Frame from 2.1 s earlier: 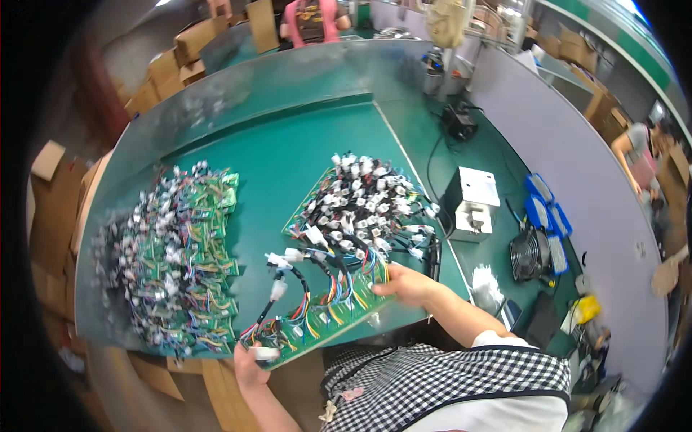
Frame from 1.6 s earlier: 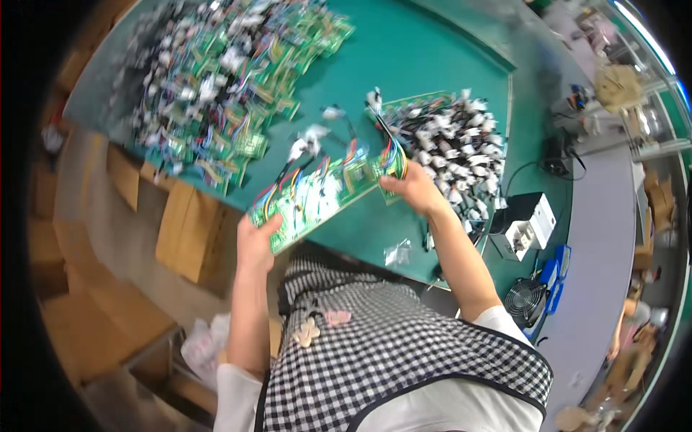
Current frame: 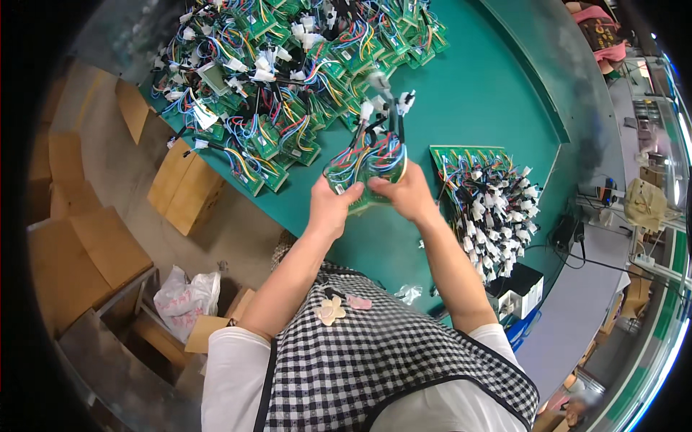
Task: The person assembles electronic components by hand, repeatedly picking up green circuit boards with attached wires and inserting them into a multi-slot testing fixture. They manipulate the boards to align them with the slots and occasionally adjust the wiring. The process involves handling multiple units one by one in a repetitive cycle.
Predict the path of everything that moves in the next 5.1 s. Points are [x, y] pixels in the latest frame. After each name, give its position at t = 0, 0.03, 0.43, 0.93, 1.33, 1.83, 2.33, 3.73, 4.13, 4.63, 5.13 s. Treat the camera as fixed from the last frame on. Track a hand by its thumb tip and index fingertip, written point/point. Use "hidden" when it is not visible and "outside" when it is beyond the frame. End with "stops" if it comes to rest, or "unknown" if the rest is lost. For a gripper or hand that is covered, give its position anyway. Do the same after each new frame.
green circuit board strip with wires: [359, 176] [357, 175] [335, 150] [355, 44] [348, 32] [407, 17] [407, 17] hidden hidden hidden hidden
green six-screen circuit board strip with wires: [467, 158] [467, 158] [467, 158] [467, 158] [467, 158] [467, 158] [458, 157] [366, 262] [353, 247] [382, 261] [367, 254]
left hand: [362, 181]/[353, 154] [363, 181]/[349, 153] [336, 155]/[324, 135] [362, 54]/[344, 42] [354, 39]/[323, 15] [382, 35]/[393, 10] [336, 139]/[340, 112] [398, 308]/[406, 277] [389, 288]/[395, 258] [406, 312]/[411, 286] [387, 298]/[396, 278]
right hand: [372, 182]/[374, 159] [369, 181]/[374, 158] [384, 150]/[395, 131] [374, 58]/[397, 29] [362, 31]/[378, 11] [516, 161]/[526, 160] [493, 153]/[498, 153] [423, 295]/[432, 286] [423, 288]/[429, 286] [404, 318]/[423, 308] [414, 290]/[418, 288]

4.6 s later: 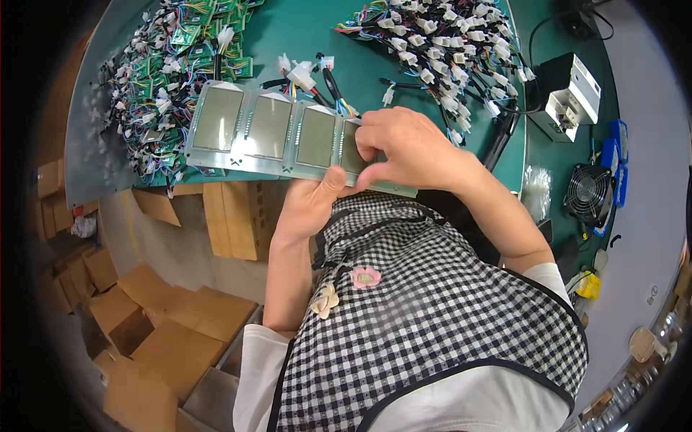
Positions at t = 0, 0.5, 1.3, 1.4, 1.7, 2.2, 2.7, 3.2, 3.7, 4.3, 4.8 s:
green six-screen circuit board strip with wires: [308, 138] [298, 145] [285, 160] [284, 156] [324, 156] [339, 158] [336, 160] [329, 165] [324, 166] [322, 168] [342, 185]
left hand: [334, 166]/[347, 139] [313, 166]/[317, 141] [301, 178]/[305, 155] [305, 175]/[307, 152] [363, 187]/[363, 170] [383, 193]/[373, 162] [381, 195]/[372, 160] [378, 197]/[366, 163] [372, 192]/[365, 164] [372, 202]/[369, 179] [372, 224]/[368, 192]
right hand: [367, 181]/[378, 153] [427, 158]/[429, 154] [438, 134]/[440, 134] [432, 156]/[435, 157] [369, 182]/[381, 156] [354, 167]/[364, 153] [352, 166]/[347, 138] [347, 169]/[342, 144] [352, 171]/[353, 158] [349, 194]/[356, 177] [366, 170]/[369, 161]

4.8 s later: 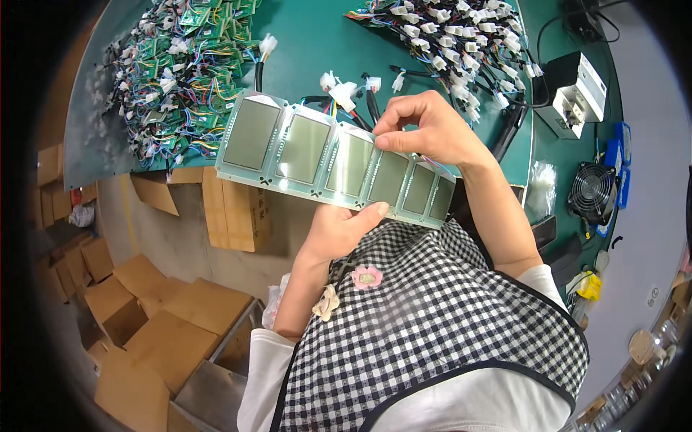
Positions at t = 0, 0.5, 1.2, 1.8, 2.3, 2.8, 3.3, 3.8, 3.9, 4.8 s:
green six-screen circuit board strip with wires: [351, 164] [354, 167] [354, 165] [352, 164] [355, 165] [354, 167] [348, 165] [326, 160] [319, 160] [348, 161]
left hand: [381, 205]/[379, 172] [383, 211]/[382, 173] [384, 210]/[382, 171] [385, 208]/[384, 177] [385, 209]/[381, 171] [385, 211]/[382, 175] [384, 205]/[381, 176] [339, 193]/[345, 157] [321, 182]/[331, 150] [378, 182]/[359, 147]
right hand: [378, 147]/[381, 140] [379, 148]/[382, 142] [380, 146]/[383, 140] [374, 148]/[379, 142] [380, 144]/[383, 139] [378, 147]/[381, 142] [367, 148]/[380, 140] [340, 198]/[344, 189] [385, 175]/[396, 171] [326, 155]/[312, 130]

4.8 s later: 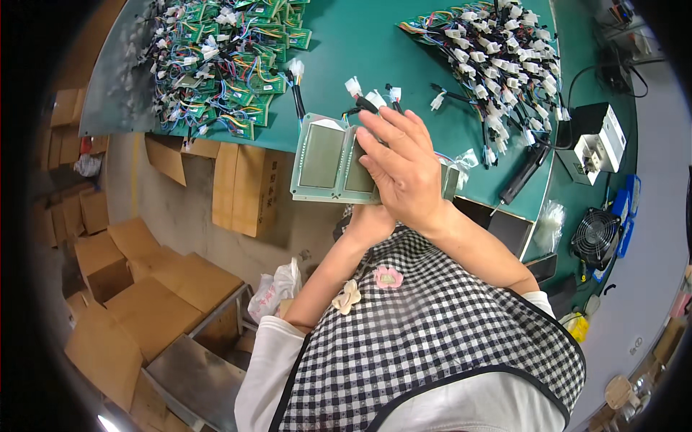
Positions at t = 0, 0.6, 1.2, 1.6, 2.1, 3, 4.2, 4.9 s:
green six-screen circuit board strip with wires: [384, 167] [376, 162] [373, 161] [377, 158] [389, 167] [394, 174] [382, 177] [338, 156]
left hand: [406, 193]/[394, 156] [403, 191]/[393, 162] [396, 188]/[397, 177] [407, 182]/[402, 161] [414, 193]/[414, 183] [420, 203]/[421, 190] [410, 197]/[404, 173] [360, 164]/[353, 143]
right hand: [367, 157]/[361, 131] [354, 181]/[361, 157] [370, 175]/[387, 161] [369, 182]/[381, 163] [393, 145]/[395, 135] [399, 151]/[401, 144] [366, 175]/[396, 139] [453, 167]/[470, 161]

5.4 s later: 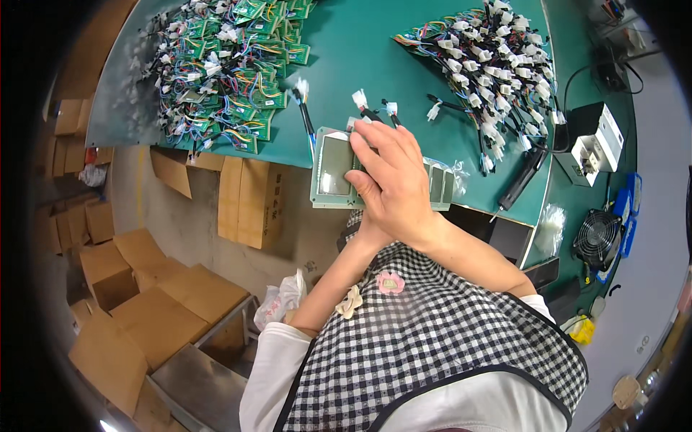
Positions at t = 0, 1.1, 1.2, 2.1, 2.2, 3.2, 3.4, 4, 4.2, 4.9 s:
green six-screen circuit board strip with wires: [384, 176] [388, 184] [388, 184] [443, 143] [443, 146] [376, 114] [365, 103] [350, 106] [335, 106] [300, 86]
stack of small wired circuit boards: hidden hidden hidden hidden hidden [442, 108] [442, 98] [428, 89] [427, 66] [381, 55]
left hand: [425, 183]/[418, 158] [420, 203]/[413, 177] [420, 203]/[414, 177] [374, 149]/[392, 104] [387, 159]/[412, 119] [319, 151]/[311, 135] [296, 120]/[316, 112] [321, 126]/[323, 115] [317, 125]/[316, 114] [290, 104]/[291, 96]
right hand: [350, 175]/[358, 136] [365, 189]/[374, 169] [365, 188]/[374, 168] [508, 180]/[485, 132] [481, 153]/[475, 129] [429, 111]/[427, 93] [426, 92]/[429, 78] [419, 90]/[424, 73] [428, 75]/[431, 59] [371, 62]/[371, 45]

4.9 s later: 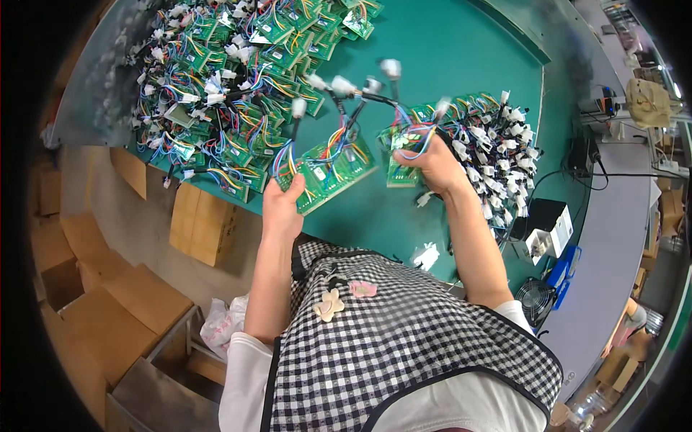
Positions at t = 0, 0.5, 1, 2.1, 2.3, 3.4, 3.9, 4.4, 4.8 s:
green six-screen circuit board strip with wires: [327, 173] [268, 144] [208, 162] [190, 91] [209, 92] [505, 276] [533, 284] hidden hidden
stack of small wired circuit boards: [404, 151] [362, 100] [267, 63] [262, 25] [247, 27] hidden hidden hidden hidden
green six-screen circuit board strip with wires: [460, 106] [460, 106] [460, 106] [460, 106] [460, 106] [460, 106] [460, 106] [455, 114] [506, 55]
left hand: [301, 174]/[301, 162] [264, 149]/[258, 139] [201, 176]/[202, 158] [188, 97]/[203, 85] [191, 103]/[218, 82] [456, 224]/[457, 211] [436, 245]/[435, 230] [389, 239]/[384, 225] [427, 208]/[425, 192]
right hand: [394, 157]/[395, 131] [357, 117]/[368, 84] [269, 81]/[275, 45] [256, 18]/[269, 14] [259, 28]/[272, 13] [502, 281]/[510, 283] [485, 160]/[491, 147] [401, 131]/[407, 125] [572, 74]/[564, 66]

